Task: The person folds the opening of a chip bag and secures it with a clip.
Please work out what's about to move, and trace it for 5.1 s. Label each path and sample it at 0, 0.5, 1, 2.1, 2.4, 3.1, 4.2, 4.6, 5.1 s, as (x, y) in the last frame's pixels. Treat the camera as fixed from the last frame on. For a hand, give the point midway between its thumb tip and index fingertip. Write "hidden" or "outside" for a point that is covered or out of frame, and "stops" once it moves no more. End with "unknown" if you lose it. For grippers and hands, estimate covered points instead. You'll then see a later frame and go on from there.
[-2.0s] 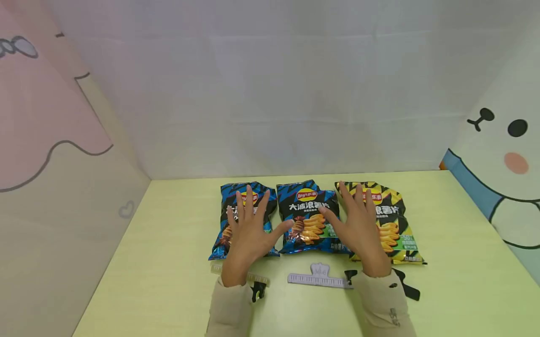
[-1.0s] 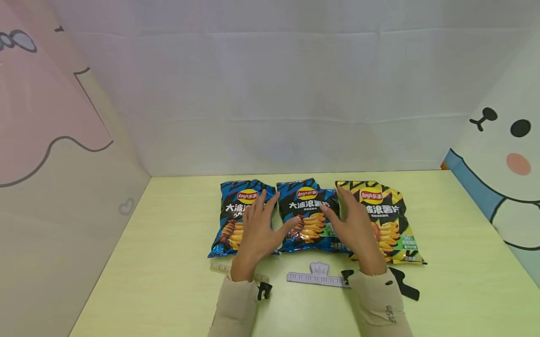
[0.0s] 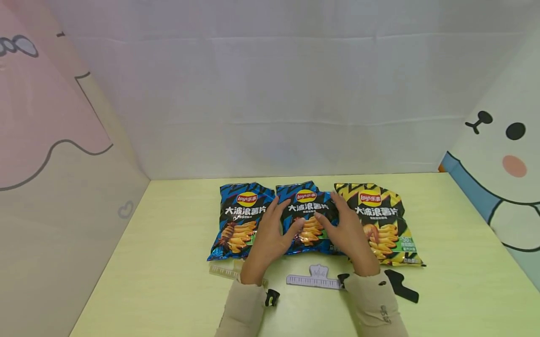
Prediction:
left hand: (294, 210) (298, 211) (300, 213) (297, 217) (297, 219) (299, 220) (298, 215) (297, 214) (296, 211)

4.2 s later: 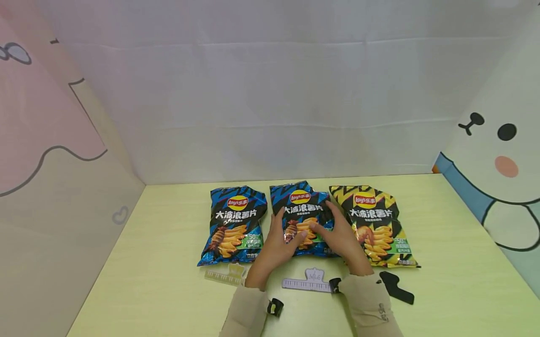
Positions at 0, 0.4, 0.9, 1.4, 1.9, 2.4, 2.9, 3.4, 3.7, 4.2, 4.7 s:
right hand: (319, 212) (320, 210) (321, 210) (322, 210) (324, 208) (324, 207) (324, 206) stops

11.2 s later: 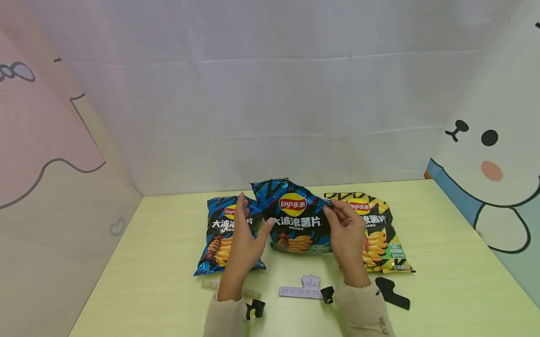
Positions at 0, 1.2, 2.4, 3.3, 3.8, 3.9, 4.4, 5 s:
blue Lay's chip bag: (294, 219) (287, 229) (280, 250) (270, 273) (273, 285) (271, 285) (269, 289) (265, 298)
left hand: (256, 205) (234, 201) (242, 223) (240, 244) (242, 252) (240, 252) (239, 257) (237, 264)
right hand: (325, 205) (317, 209) (307, 219) (301, 239) (304, 249) (302, 250) (300, 257) (298, 268)

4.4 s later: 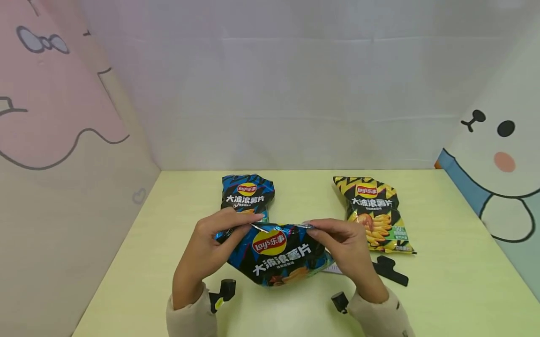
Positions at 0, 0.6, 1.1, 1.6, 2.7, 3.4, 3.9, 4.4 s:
blue Lay's chip bag: (278, 255) (275, 261) (272, 267) (272, 268) stops
left hand: (253, 225) (251, 231) (249, 236) (252, 237) (264, 239) (261, 243) stops
right hand: (308, 229) (305, 238) (303, 247) (301, 251) (299, 254) (304, 263) (303, 257) (303, 245)

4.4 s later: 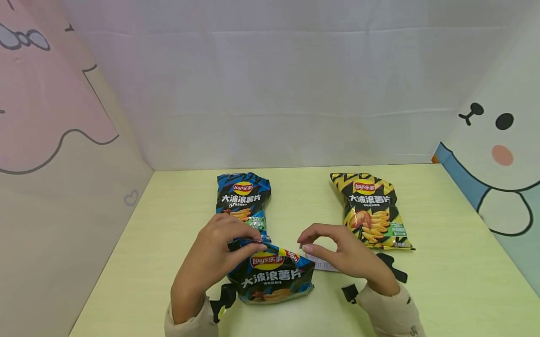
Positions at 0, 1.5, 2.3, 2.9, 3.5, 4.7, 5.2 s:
lavender bag clip: (319, 262) (319, 262) (319, 262) (319, 262) (319, 262) (314, 254) (313, 251)
right hand: (301, 246) (300, 246) (301, 247) (305, 251) (308, 254) (310, 258) (310, 259)

